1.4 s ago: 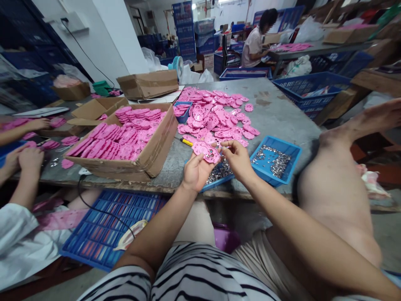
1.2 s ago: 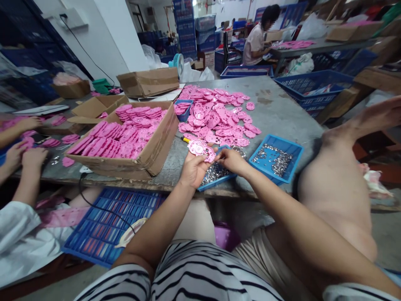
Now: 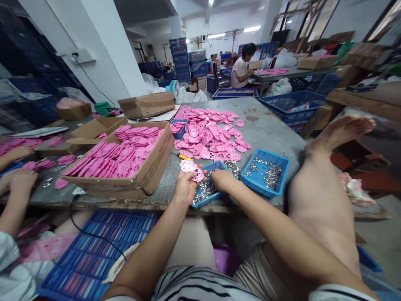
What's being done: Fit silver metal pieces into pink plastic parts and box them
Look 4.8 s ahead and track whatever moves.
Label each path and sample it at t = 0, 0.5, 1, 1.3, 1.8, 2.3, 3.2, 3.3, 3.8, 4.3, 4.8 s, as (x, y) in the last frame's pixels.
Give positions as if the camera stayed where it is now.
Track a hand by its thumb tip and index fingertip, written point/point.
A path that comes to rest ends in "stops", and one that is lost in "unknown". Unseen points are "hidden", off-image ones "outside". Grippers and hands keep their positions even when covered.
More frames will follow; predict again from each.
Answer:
pink plastic part: (192, 170) (190, 170) (197, 172) (199, 172) (198, 168) (202, 171) (202, 170) (202, 169) (187, 163) (118, 133) hidden
left hand: (197, 174)/(192, 161) (197, 174)/(192, 164) (209, 173)/(199, 166) (213, 175)/(202, 168) (212, 171)/(201, 166) (196, 161)/(205, 162) (206, 169)/(206, 156) (208, 175)/(205, 158) (191, 170)/(190, 157) (129, 139)/(113, 130) (131, 153)/(124, 150)
right hand: (214, 182)/(209, 181) (214, 177)/(208, 178) (210, 174)/(206, 175) (210, 175)/(206, 171) (207, 170)/(211, 170) (208, 169)/(213, 173) (203, 169)/(208, 169) (202, 167)/(209, 169) (207, 164)/(216, 168) (220, 171)/(231, 179) (224, 171)/(231, 178)

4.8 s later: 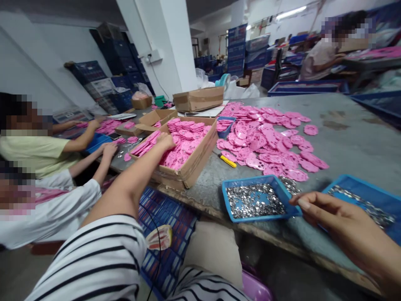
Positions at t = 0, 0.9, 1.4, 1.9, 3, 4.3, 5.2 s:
pink plastic part: hidden hidden (246, 150) (306, 211) (260, 184) (291, 179) (277, 184)
long blue tray full of metal pieces: (258, 199) (258, 199) (258, 199) (254, 200) (214, 182) (224, 171) (224, 171)
blue tray with fewer metal pieces: (363, 205) (363, 205) (363, 205) (374, 222) (379, 206) (371, 200) (368, 195)
left hand: (178, 145)/(173, 142) (244, 157)/(241, 153) (245, 157)/(244, 147) (297, 221)/(304, 194) (254, 193)/(257, 171) (296, 192)/(289, 174) (289, 192)/(281, 188)
right hand: (294, 200)/(298, 210) outside outside (363, 247)/(363, 242) (383, 234)/(388, 245) (385, 235)/(390, 240) (305, 211)/(301, 213)

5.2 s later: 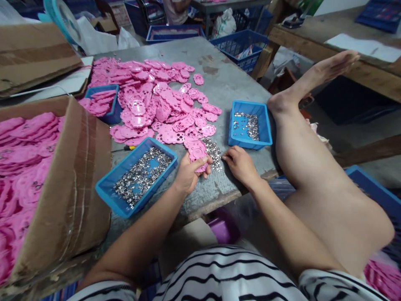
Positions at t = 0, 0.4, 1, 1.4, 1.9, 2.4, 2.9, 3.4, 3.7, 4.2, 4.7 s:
pink plastic part: (199, 154) (205, 156) (193, 153) (197, 153) (205, 158) (205, 159) (203, 159) (206, 158) (210, 159) stops
left hand: (211, 157)/(203, 154) (220, 164)/(209, 158) (205, 155)/(197, 152) (210, 157)/(201, 154) (221, 164)/(208, 157) (223, 166)/(211, 159) (222, 165)/(208, 158) (209, 152)/(213, 155) (219, 168)/(213, 150) (220, 173)/(211, 152) (221, 172)/(212, 152)
right hand: (224, 157)/(223, 160) (219, 157)/(222, 161) (223, 168)/(221, 167) (223, 164)/(221, 165) (216, 163)/(221, 163) (215, 166)/(216, 168) (216, 165)/(217, 165) (220, 157)/(223, 164) (219, 158)/(222, 165) (216, 159)/(220, 167) (215, 160)/(217, 167)

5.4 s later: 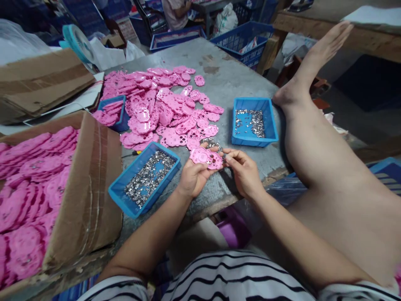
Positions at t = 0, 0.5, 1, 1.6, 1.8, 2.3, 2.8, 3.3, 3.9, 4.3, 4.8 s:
pink plastic part: (207, 158) (205, 159) (208, 162) (205, 160) (203, 160) (205, 160) (201, 159) (204, 162) (202, 162) (202, 161) (212, 166)
small silver metal piece: hidden hidden hidden hidden hidden hidden (215, 151) (219, 159) (214, 165) (212, 165) hidden
left hand: (210, 164)/(208, 143) (212, 164)/(203, 149) (211, 167)/(208, 151) (208, 165)/(204, 149) (208, 165)/(204, 149) (211, 164)/(207, 149) (212, 163)/(208, 148) (221, 164)/(212, 155) (217, 166)/(211, 158) (217, 167)/(210, 158) (215, 162)/(218, 158)
right hand: (224, 156)/(226, 160) (243, 139)/(244, 141) unknown

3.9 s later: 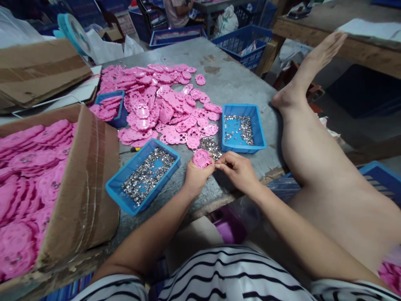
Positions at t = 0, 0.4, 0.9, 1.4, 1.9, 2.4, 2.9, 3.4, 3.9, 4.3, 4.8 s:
pink plastic part: (202, 160) (202, 159) (213, 165) (216, 165) (218, 167) (220, 168) (220, 168) stops
left hand: (218, 164)/(211, 156) (217, 165)/(211, 157) (216, 160)/(219, 156) (218, 154)/(223, 157) (222, 159)/(225, 160) (224, 162)/(226, 169) (222, 159)/(227, 169) (219, 155)/(227, 169) (218, 153)/(227, 173) (217, 151)/(225, 174) (215, 150)/(225, 169)
right hand: (216, 163)/(218, 168) (215, 163)/(218, 169) (219, 160)/(222, 167) (220, 163)/(223, 169) (219, 166)/(224, 172) (220, 167)/(225, 174) (220, 167)/(228, 173) (220, 166)/(226, 174) (218, 166)/(225, 176) (217, 167)/(224, 175) (217, 164)/(223, 172)

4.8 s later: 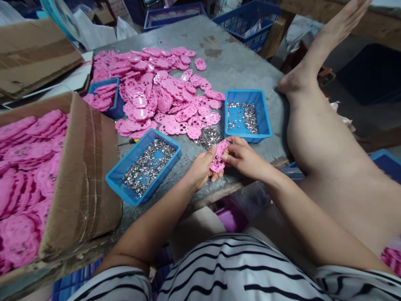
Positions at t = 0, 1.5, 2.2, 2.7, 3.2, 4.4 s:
pink plastic part: (220, 156) (220, 149) stops
left hand: (218, 139)/(228, 159) (214, 144)/(226, 146) stops
right hand: (220, 154)/(225, 162) (226, 146)/(229, 152) stops

